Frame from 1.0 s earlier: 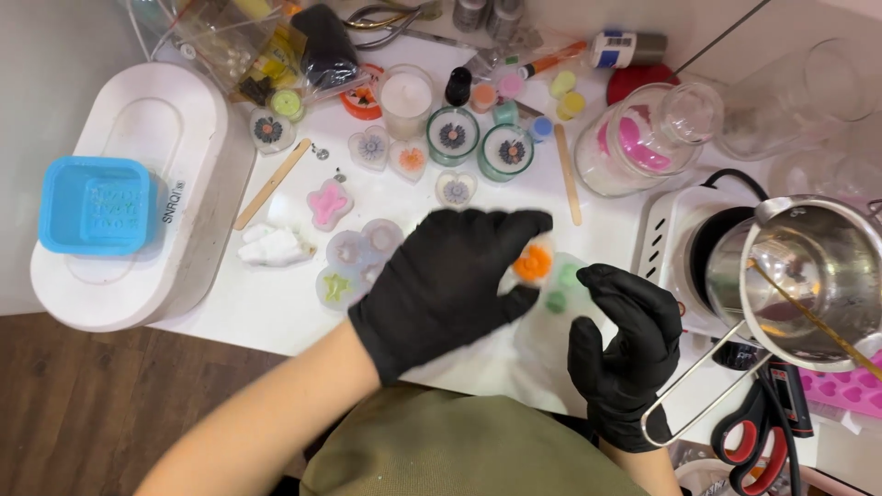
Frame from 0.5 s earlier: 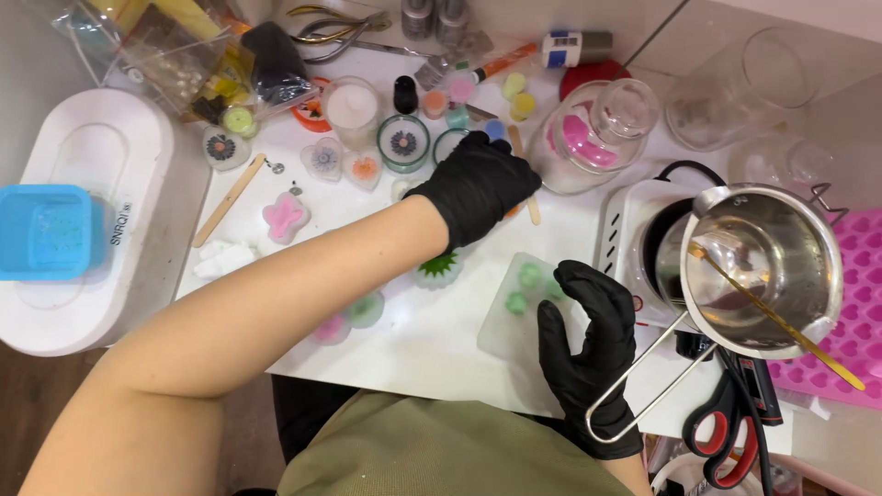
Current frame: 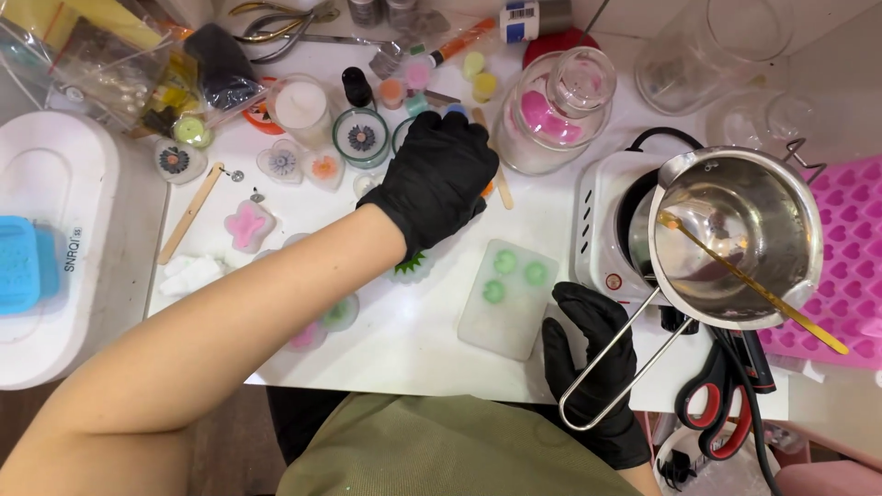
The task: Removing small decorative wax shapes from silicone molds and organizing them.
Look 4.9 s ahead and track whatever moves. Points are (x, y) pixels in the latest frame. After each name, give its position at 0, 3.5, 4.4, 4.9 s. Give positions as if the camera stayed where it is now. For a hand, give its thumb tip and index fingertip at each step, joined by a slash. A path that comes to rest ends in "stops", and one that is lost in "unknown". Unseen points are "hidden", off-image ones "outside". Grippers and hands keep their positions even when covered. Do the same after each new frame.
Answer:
heart candle with orange flower: (487, 189) (413, 164) stops
small silicone mold with pink wax: (248, 226) (229, 220) (403, 306) (401, 315)
left hand: (475, 203)/(473, 178) (236, 248)/(195, 207) (320, 380)/(302, 287) (295, 343)/(299, 288)

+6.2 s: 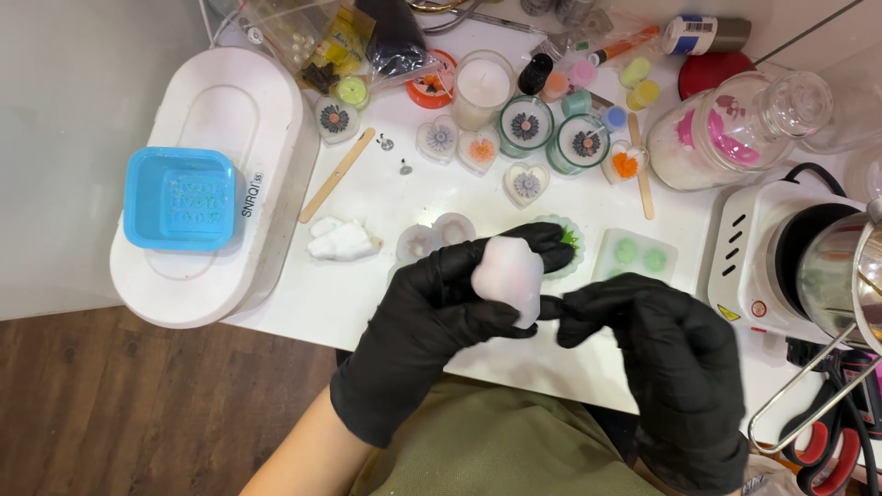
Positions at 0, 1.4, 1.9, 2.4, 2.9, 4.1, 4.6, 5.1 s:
small silicone mold with pink wax: (509, 278) (485, 227) (524, 252) (387, 177) (374, 191) stops
left hand: (519, 321)/(531, 238) (448, 227)/(514, 183) (508, 290)/(556, 220) (407, 200)/(379, 175) (396, 214)/(365, 165) (456, 300)/(430, 224) (487, 295)/(458, 215) (481, 306)/(453, 223)
right hand: (629, 311)/(582, 302) (707, 288)/(672, 282) (698, 279)/(668, 276) (698, 280)/(667, 277) (689, 289)/(662, 282) (689, 288)/(658, 285) (700, 296)/(674, 289) (705, 302)/(684, 294)

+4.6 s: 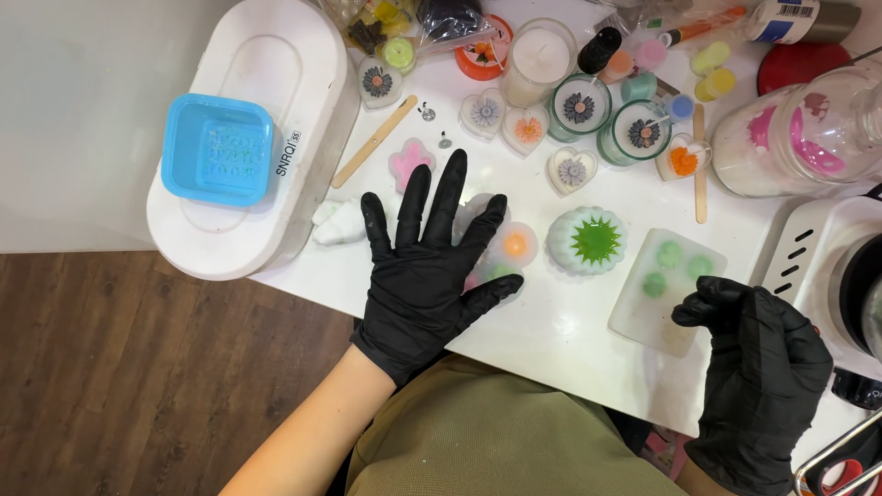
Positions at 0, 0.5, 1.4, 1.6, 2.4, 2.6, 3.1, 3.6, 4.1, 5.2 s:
left hand: (518, 284)/(497, 197) (511, 295)/(492, 205) (463, 295)/(442, 203) (397, 268)/(375, 207) (406, 296)/(411, 243) (413, 297)/(416, 244) (446, 307)/(435, 242) (450, 305)/(440, 244) (446, 303)/(429, 235) (441, 301)/(427, 253)
right hand: (753, 311)/(722, 300) (756, 318)/(732, 307) (739, 308)/(706, 307) (723, 308)/(699, 303) (472, 331)/(457, 287) (469, 330)/(456, 285) (523, 317)/(541, 251) (514, 322)/(514, 268) (519, 323)/(525, 265) (512, 320)/(515, 267)

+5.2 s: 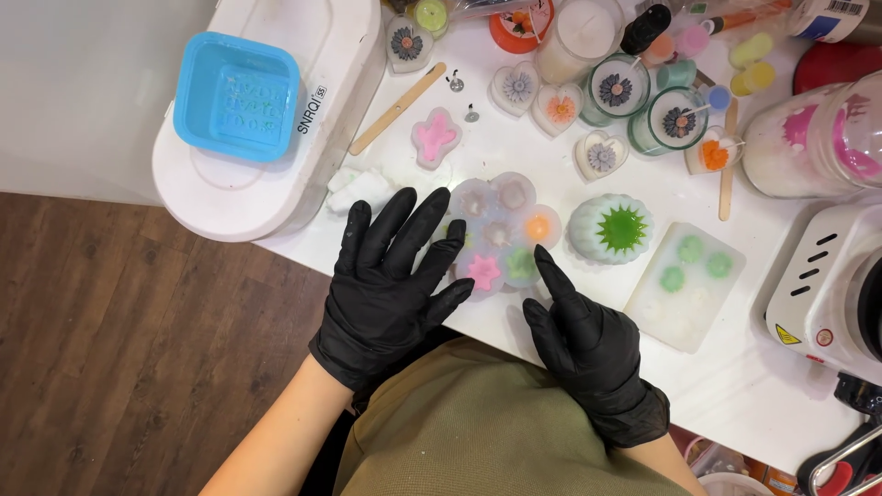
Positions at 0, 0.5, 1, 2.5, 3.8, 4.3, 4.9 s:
left hand: (464, 281)/(456, 229) (460, 282)/(459, 216) (457, 281)/(457, 217) (454, 277)/(460, 219) (500, 299)/(536, 197) (497, 295)/(528, 190) (508, 294)/(531, 168)
right hand: (529, 308)/(541, 254) (520, 306)/(521, 257) (520, 307)/(522, 256) (536, 287)/(548, 231) (550, 327)/(550, 296) (560, 337)/(560, 310) (556, 338)/(556, 314)

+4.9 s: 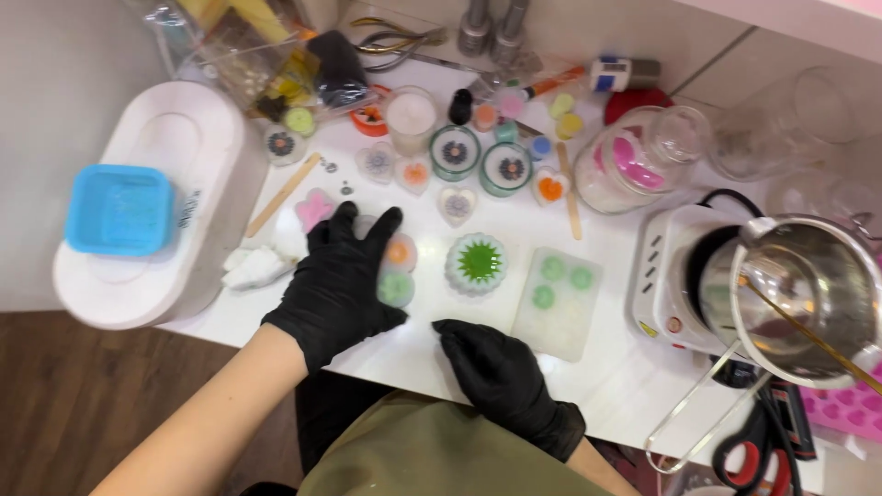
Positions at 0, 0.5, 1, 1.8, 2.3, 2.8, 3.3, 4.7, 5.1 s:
heart candle with dark gray daisy: (283, 143) (283, 143) (283, 143) hidden hidden (322, 131) (347, 131) (362, 138) (354, 137)
left hand: (401, 320)/(397, 208) (297, 248)/(311, 193) (315, 221)/(334, 203) (269, 142)/(282, 110) (284, 125)/(291, 118) (314, 121)/(316, 85) (341, 128)/(331, 98) (352, 149)/(350, 121) (351, 152)/(346, 103)

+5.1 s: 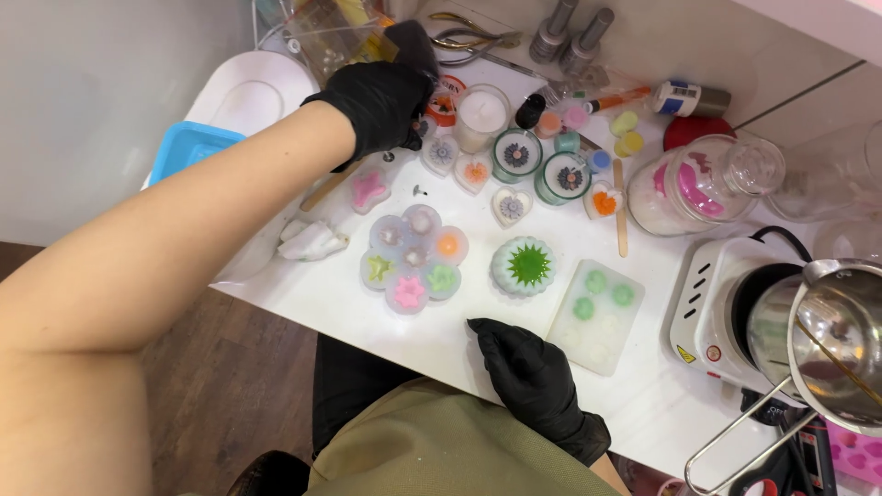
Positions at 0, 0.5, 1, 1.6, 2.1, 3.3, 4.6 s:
heart candle with dark gray daisy: (418, 131) (423, 130) (423, 130) (428, 130) (432, 130) (473, 264) (514, 312)
left hand: (413, 145)/(414, 97) (415, 145)/(408, 118) (415, 145)/(410, 107) (426, 137)/(415, 82) (411, 144)/(444, 110) (488, 296)/(501, 244) (516, 312)/(526, 261)
right hand: (489, 355)/(481, 327) (489, 359)/(478, 328) (488, 359)/(477, 329) (488, 359)/(478, 329) (488, 360)/(478, 329) (519, 348)/(509, 319) (511, 345)/(534, 304)

